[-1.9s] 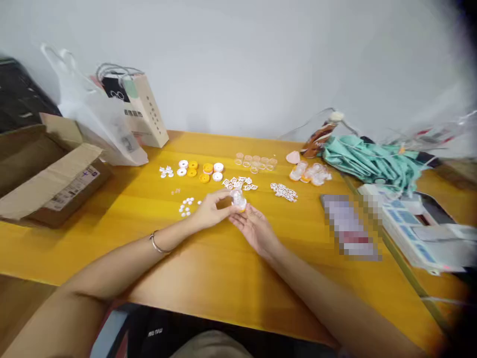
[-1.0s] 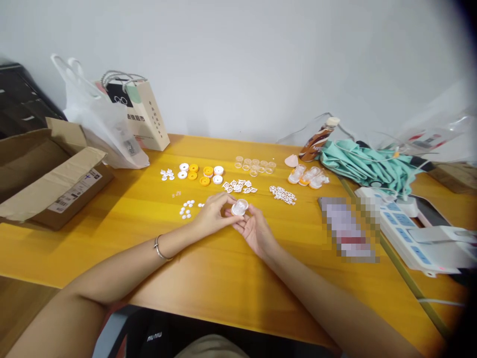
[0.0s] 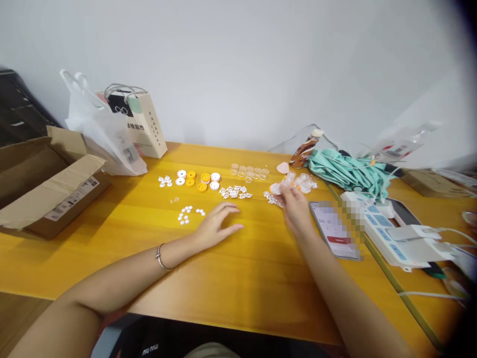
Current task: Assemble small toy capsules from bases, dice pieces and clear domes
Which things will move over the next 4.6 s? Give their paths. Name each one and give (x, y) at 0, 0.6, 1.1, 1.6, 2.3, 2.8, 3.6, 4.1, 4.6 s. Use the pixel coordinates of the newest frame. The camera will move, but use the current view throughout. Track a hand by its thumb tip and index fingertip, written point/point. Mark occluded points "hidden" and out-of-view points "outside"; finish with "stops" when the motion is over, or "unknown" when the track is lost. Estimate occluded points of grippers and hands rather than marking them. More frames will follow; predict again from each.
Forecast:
clear-domed toy capsule: (287, 185) (298, 186) (297, 188) (294, 189) stops
white round base: (180, 182) (180, 182) (180, 182) (180, 182) (180, 182) (180, 182) (180, 182) (184, 179) (235, 231)
small white gear: hidden hidden hidden hidden (161, 181) (185, 198) (233, 232) (233, 232) hidden
left hand: (241, 227)/(242, 213) (242, 232)/(247, 225) (242, 245)/(249, 230) (217, 249)/(228, 238) (162, 181)/(161, 183) (233, 231)/(234, 232) (180, 182)/(182, 181) (181, 183)/(183, 184) (231, 236)/(231, 235)
right hand: (284, 185)/(279, 184) (291, 188)/(301, 183) (286, 187)/(294, 182) (243, 242)/(235, 225) (242, 242)/(236, 225) (239, 244)/(236, 225) (236, 237)/(229, 222) (236, 238)/(230, 223) (236, 242)/(233, 217)

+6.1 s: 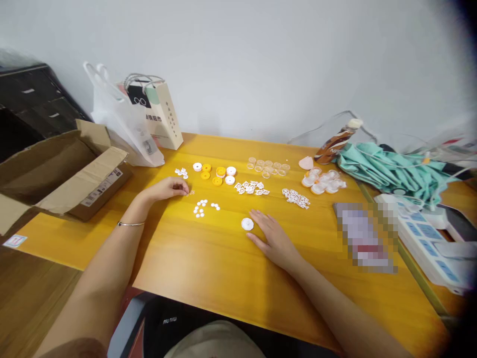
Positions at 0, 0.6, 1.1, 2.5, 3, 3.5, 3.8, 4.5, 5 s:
tiny clear part: (188, 192) (200, 181) hidden hidden hidden hidden hidden hidden hidden
left hand: (189, 193)/(188, 194) (201, 180)/(200, 182) (244, 220)/(246, 221) (241, 227)/(247, 224) (239, 226)/(247, 224) (238, 226)/(249, 223) (239, 227)/(249, 224) (239, 229)/(249, 224) (240, 231)/(247, 224)
right hand: (250, 234)/(248, 213) (249, 232)/(247, 216) (247, 229)/(244, 218) (252, 224)/(245, 214) (253, 226)/(245, 220) (253, 227)/(245, 222) stops

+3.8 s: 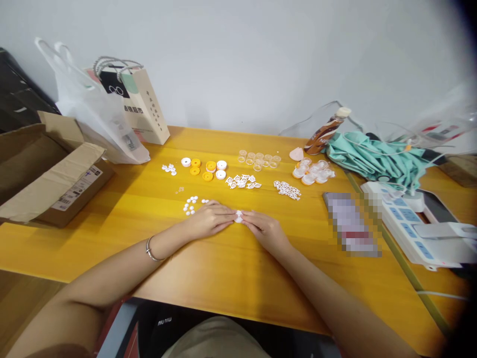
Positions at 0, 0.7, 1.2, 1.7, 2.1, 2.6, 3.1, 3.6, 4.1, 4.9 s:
small white round piece: hidden hidden hidden hidden hidden hidden (198, 198) (199, 200) (228, 217) (232, 217)
left hand: (231, 222)/(240, 219) (231, 225)/(241, 219) (232, 226)/(239, 218) (217, 207)/(224, 203) (199, 198)/(196, 198) (198, 196)/(197, 198) (193, 200)/(196, 201) (199, 201)/(198, 204) (223, 217)/(223, 216) (226, 221)/(233, 216)

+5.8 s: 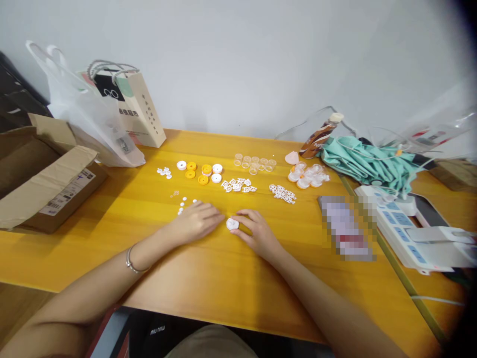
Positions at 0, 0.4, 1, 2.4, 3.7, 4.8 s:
small white round piece: hidden (202, 206) (212, 209) (234, 224) hidden hidden
left hand: (217, 220)/(222, 216) (200, 205)/(202, 207) (211, 211)/(214, 210) (233, 234)/(238, 223) (233, 232)/(236, 223) (233, 227)/(236, 224)
right hand: (235, 230)/(231, 218) (233, 232)/(230, 214) (247, 227)/(242, 220) (241, 230)/(234, 231) (243, 226)/(238, 218) (232, 233)/(231, 217)

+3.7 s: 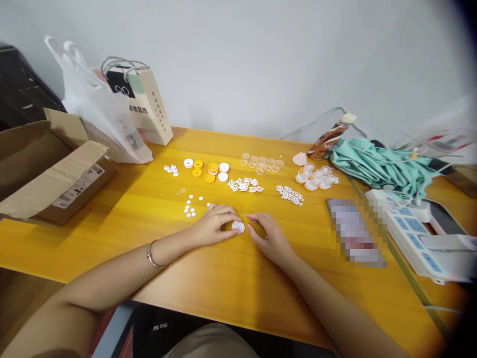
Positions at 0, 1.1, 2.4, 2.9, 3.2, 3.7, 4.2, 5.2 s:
white round base: (238, 228) (242, 225) (253, 198) (249, 203) (249, 203) (244, 207) (240, 217) hidden
yellow round base: (209, 179) (209, 179) (241, 184) (240, 191) (241, 196) (240, 202) (240, 213) hidden
left hand: (239, 232)/(243, 223) (241, 227)/(243, 224) (233, 193)/(246, 167) (232, 199)/(251, 177) (236, 205)/(253, 185) (237, 213)/(252, 195) (237, 224)/(247, 213) (236, 234)/(242, 230)
right hand: (249, 226)/(245, 217) (239, 232)/(238, 217) (254, 211)/(252, 184) (249, 216)/(250, 188) (247, 216)/(246, 189) (240, 217)/(241, 193) (238, 223)/(240, 206) (284, 184)/(288, 179)

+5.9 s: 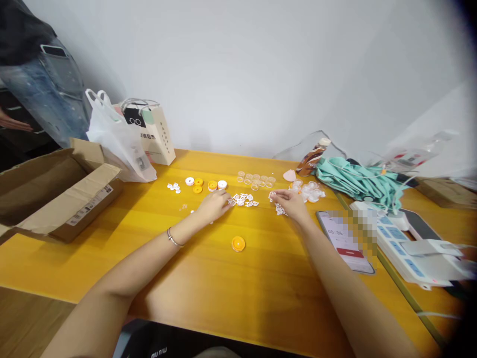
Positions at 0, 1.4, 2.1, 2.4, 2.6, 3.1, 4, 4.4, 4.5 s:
white dotted dice piece: (232, 201) (227, 218) (235, 234) (235, 233) (235, 234) (237, 237) (240, 235) (239, 242) (238, 243)
white dotted dice piece: (273, 195) (244, 228) (240, 235) (240, 234) (240, 235) (240, 238) (241, 236) (240, 244) (241, 246)
left hand: (232, 204)/(230, 202) (228, 224)/(233, 212) (238, 240)/(237, 231) (240, 240)/(238, 231) (240, 240)/(239, 232) (235, 241)/(239, 238) (236, 236)/(242, 228) (236, 239)/(244, 238) (236, 240)/(244, 242)
right hand: (270, 195)/(271, 195) (248, 230)/(249, 228) (245, 232)/(242, 232) (245, 232)/(242, 233) (245, 232)/(242, 233) (239, 242)/(240, 237) (244, 233)/(242, 233) (240, 240)/(238, 241) (240, 242)/(239, 243)

